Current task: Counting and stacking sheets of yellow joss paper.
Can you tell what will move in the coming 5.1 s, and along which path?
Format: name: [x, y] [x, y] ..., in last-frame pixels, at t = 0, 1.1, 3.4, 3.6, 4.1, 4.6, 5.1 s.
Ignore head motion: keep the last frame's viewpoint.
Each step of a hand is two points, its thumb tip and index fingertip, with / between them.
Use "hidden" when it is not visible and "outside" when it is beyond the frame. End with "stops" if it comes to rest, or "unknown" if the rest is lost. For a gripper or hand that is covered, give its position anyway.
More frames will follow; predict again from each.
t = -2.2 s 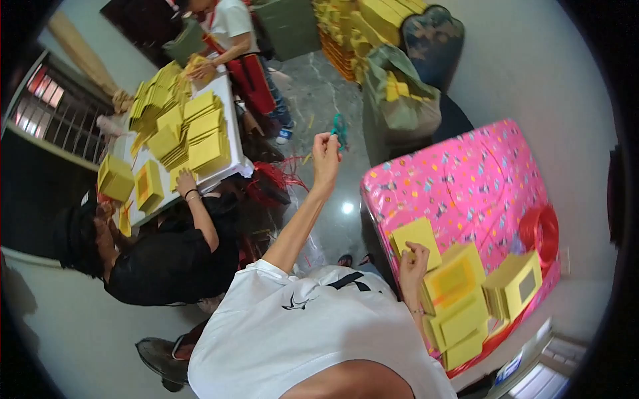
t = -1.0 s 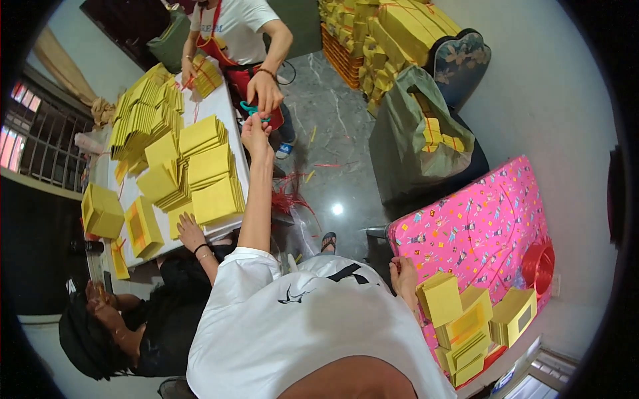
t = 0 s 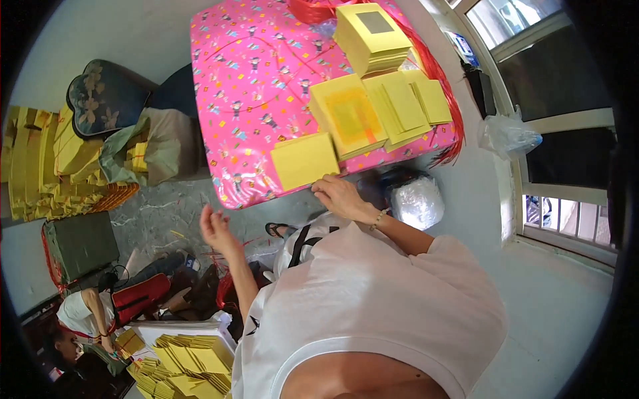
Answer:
folded yellow joss paper bundle: [404, 104] [390, 102] [425, 100] [422, 103] [424, 100] [424, 102] [431, 101]
left hand: [212, 215]/[206, 207] [370, 141]/[369, 132] [428, 119]/[408, 101] [423, 116]/[401, 108] [427, 106]/[400, 98] [430, 94]/[407, 77] [429, 92]/[417, 71]
right hand: [319, 196]/[317, 191] [395, 116]/[404, 107] [430, 116]/[435, 108] [429, 116]/[432, 109] [431, 107]/[431, 101] [435, 114]/[435, 102] [433, 118]/[438, 102]

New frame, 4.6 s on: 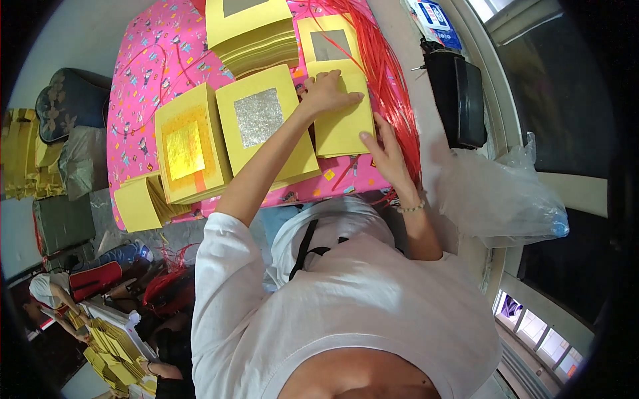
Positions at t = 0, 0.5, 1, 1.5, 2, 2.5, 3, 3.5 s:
left hand: [362, 100]/[336, 71] [353, 97]/[329, 61] [290, 173]/[282, 155] [288, 170]/[285, 163] [289, 167]/[282, 159] [274, 160]/[270, 157] [275, 167]/[273, 155] [272, 139]/[274, 133]
right hand: [364, 134]/[377, 114] [359, 142]/[380, 113] [318, 168]/[315, 150] [315, 157]/[318, 152] [307, 148]/[313, 143] [311, 119]/[305, 110] [277, 143]/[273, 118] [279, 155]/[272, 127]

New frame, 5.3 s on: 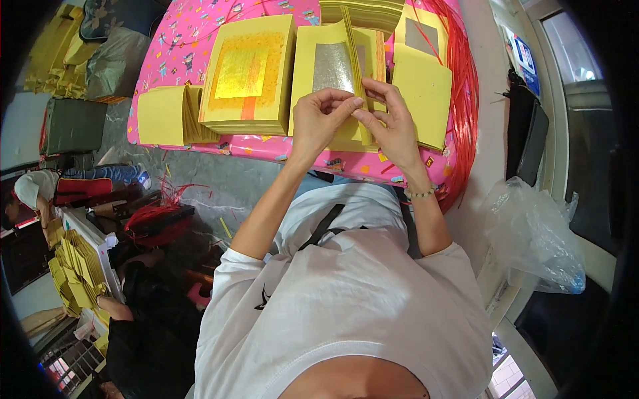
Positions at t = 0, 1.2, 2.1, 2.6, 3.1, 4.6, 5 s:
left hand: [357, 101]/[354, 100] [353, 93]/[351, 96] [351, 90]/[349, 93] [349, 88]/[348, 91] [346, 89]/[345, 94] [349, 89]/[347, 95] [352, 89]/[349, 96]
right hand: [357, 113]/[364, 83] [387, 117]/[386, 91] [388, 130]/[386, 106] [389, 119]/[389, 112] [369, 122]/[393, 97] [359, 120]/[368, 99] [370, 55]/[374, 58]

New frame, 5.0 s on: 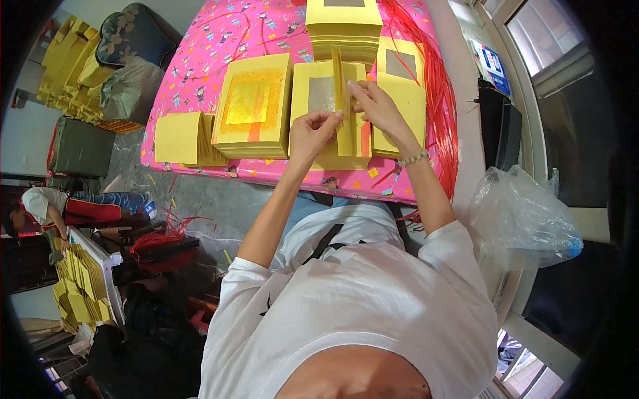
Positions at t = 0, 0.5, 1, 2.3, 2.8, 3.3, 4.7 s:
bunch of silver-foil yellow joss sheets: [333, 100] [327, 93] [325, 85] [332, 105] [326, 98] [338, 112] [322, 98]
orange-edged silver-foil joss sheet: hidden hidden hidden [385, 100] [389, 85] [433, 73] [352, 116]
left hand: [340, 114]/[339, 121] [334, 115]/[336, 114] [304, 97]/[293, 82] [305, 110]/[304, 102] [302, 110]/[298, 98] [338, 132]/[326, 101] [313, 136]/[313, 130]
right hand: [354, 84]/[359, 87] [347, 93]/[354, 83] [360, 95]/[358, 78] [383, 93]/[378, 95] [412, 80]/[410, 91] [471, 95]/[459, 94] [363, 105]/[366, 97]

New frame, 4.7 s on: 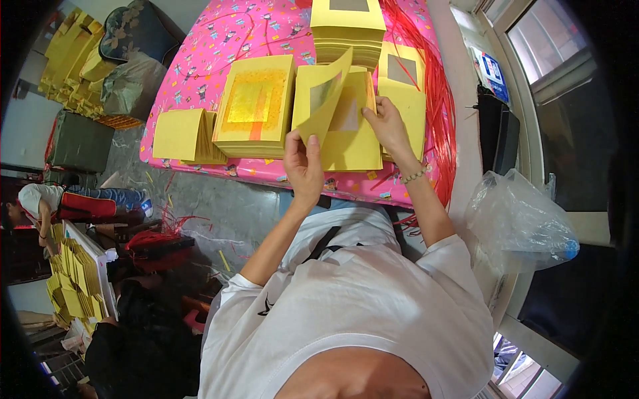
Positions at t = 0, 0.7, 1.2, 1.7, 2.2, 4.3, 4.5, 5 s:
bunch of silver-foil yellow joss sheets: [323, 100] [333, 114] [332, 92] [336, 98] [338, 96] [346, 107] [341, 111] [346, 108]
left hand: [314, 137]/[313, 131] [353, 169]/[358, 160] [299, 103]/[274, 84] [312, 109]/[305, 100] [309, 105]/[302, 93] [335, 116]/[332, 94] [333, 119]/[330, 99] [339, 109]/[334, 91]
right hand: [363, 109]/[366, 101] [365, 112]/[375, 103] [377, 99]/[378, 91] [368, 112]/[371, 95] [372, 105]/[373, 88] [356, 121]/[361, 88] [354, 122]/[358, 93] [358, 108]/[357, 88]

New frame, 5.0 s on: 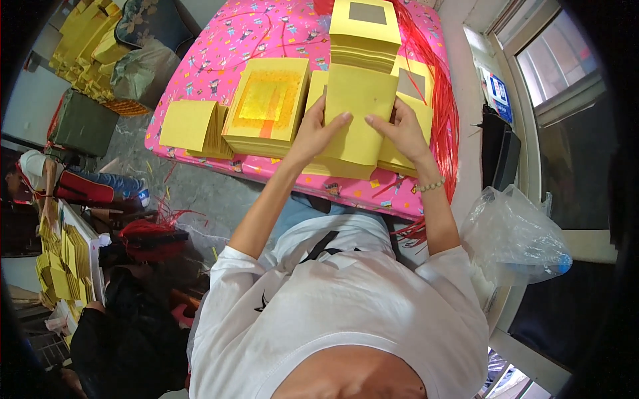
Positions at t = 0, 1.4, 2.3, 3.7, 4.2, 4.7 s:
bunch of silver-foil yellow joss sheets: [356, 115] [365, 126] [352, 154] [391, 131] [404, 127] [406, 132]
left hand: [350, 115]/[347, 98] [357, 124]/[354, 103] [343, 150]/[340, 129] [383, 127]/[381, 114] [400, 118]/[393, 111] [400, 133]/[389, 116]

